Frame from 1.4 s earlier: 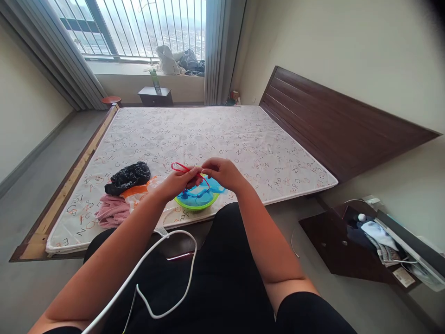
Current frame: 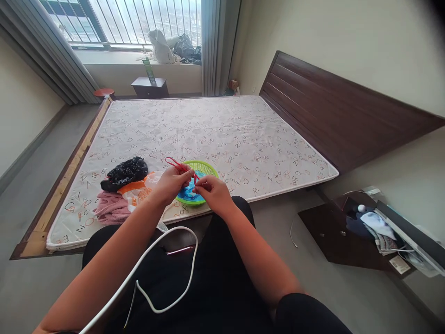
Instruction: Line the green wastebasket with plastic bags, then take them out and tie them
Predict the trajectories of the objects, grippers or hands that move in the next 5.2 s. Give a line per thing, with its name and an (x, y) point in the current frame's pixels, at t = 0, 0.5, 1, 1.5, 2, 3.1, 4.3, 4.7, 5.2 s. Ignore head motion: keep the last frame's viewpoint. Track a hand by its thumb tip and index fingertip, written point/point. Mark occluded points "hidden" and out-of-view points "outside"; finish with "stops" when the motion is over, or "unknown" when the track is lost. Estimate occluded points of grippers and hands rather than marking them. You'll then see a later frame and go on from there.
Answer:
blue drawstring plastic bag: (193, 188) (195, 191) (193, 191) (194, 190) (194, 192) (197, 191) (197, 187) (198, 184) (181, 172)
pink cloth: (111, 208) (111, 208) (111, 208) (111, 208) (111, 208) (111, 208) (111, 208) (111, 208) (96, 213)
left hand: (197, 171)/(191, 174) (194, 187)/(189, 186) (189, 184)/(187, 188) (190, 184)/(190, 187) (179, 178)/(180, 179) (186, 191)/(183, 195) (162, 184)/(159, 192) (150, 197)/(153, 203) (120, 204)/(118, 204)
right hand: (194, 187)/(196, 187) (198, 180)/(195, 177) (190, 181)/(189, 180) (188, 188)/(188, 189) (209, 169)/(212, 172) (212, 168)/(214, 172) (231, 163)/(234, 164) (195, 171)/(193, 171) unknown

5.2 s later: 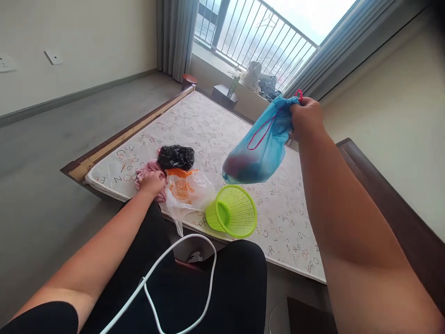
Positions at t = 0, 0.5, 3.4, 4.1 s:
blue drawstring plastic bag: (222, 184) (217, 164) stops
pink cloth: (149, 179) (151, 177) hidden (146, 165)
left hand: (165, 182)/(163, 180) (145, 171)/(140, 169) (230, 219)/(227, 194) unknown

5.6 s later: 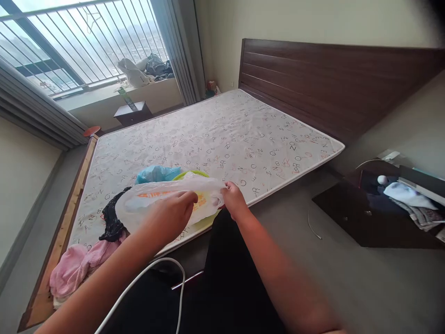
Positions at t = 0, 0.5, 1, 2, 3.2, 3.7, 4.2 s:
green wastebasket: (198, 199) (198, 199) (198, 199) (198, 199) (198, 199) (188, 221) (194, 225)
white plastic bag with orange print: (170, 199) (189, 196) (191, 198) (195, 193) (190, 190) (188, 218) (194, 222)
right hand: (219, 191)/(217, 187) (219, 191)/(217, 188) (228, 185)/(226, 182) (219, 196)/(214, 194) (207, 185)/(208, 180) (196, 193)/(198, 195) unknown

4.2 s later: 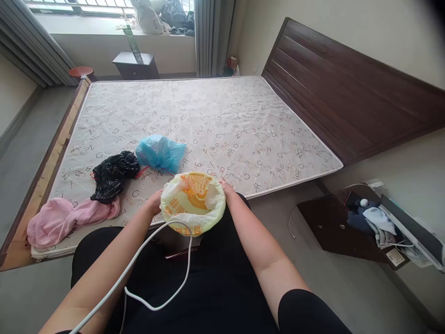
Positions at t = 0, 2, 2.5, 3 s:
green wastebasket: (193, 204) (183, 204) (183, 201) (190, 200)
white plastic bag with orange print: (193, 201) (184, 198) (180, 198) (190, 198)

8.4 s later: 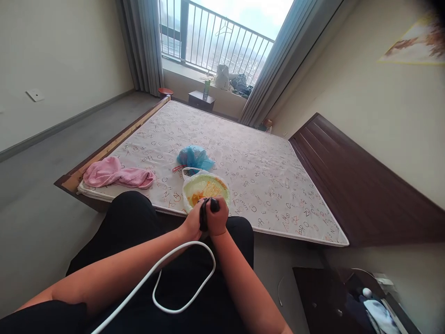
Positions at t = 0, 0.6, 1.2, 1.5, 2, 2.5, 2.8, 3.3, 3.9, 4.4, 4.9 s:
white plastic bag with orange print: (205, 190) (205, 190) (204, 196) (205, 201) (204, 202) (207, 198) (210, 186) (206, 195) (202, 202) stops
black plastic bag: (208, 212) (204, 193) (200, 204) (200, 204) (201, 205) hidden hidden hidden hidden hidden hidden
left hand: (208, 199)/(210, 201) (199, 183)/(201, 185) (195, 169)/(191, 175) (219, 176)/(216, 184) (188, 169)/(183, 154) (185, 185)/(185, 174) (182, 152)/(185, 151) (210, 168)/(211, 178) (219, 195)/(220, 185) (212, 199)/(210, 200) unknown
right hand: (208, 202)/(207, 205) (200, 204)/(197, 198) (217, 211)/(218, 207) (216, 212)/(216, 204) (221, 205)/(223, 206) (247, 192)/(251, 198) (247, 184)/(246, 190) (214, 179)/(215, 171) (215, 182)/(215, 179) (217, 187)/(221, 180) (207, 199)/(199, 185)

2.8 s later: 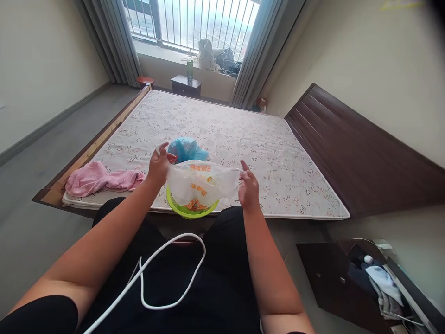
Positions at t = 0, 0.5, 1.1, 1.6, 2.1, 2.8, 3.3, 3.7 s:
white plastic bag with orange print: (198, 184) (192, 196) (190, 202) (194, 200) (189, 204) (192, 198) stops
left hand: (164, 147)/(168, 146) (196, 162)/(201, 173) (211, 191)/(212, 179) (204, 195)/(203, 196) unknown
right hand: (241, 174)/(240, 181) (203, 174)/(204, 164) (205, 177)/(206, 173) (209, 181)/(213, 172) (199, 196)/(187, 183) (202, 184)/(204, 183) (196, 191)/(197, 185) (196, 190)/(194, 184)

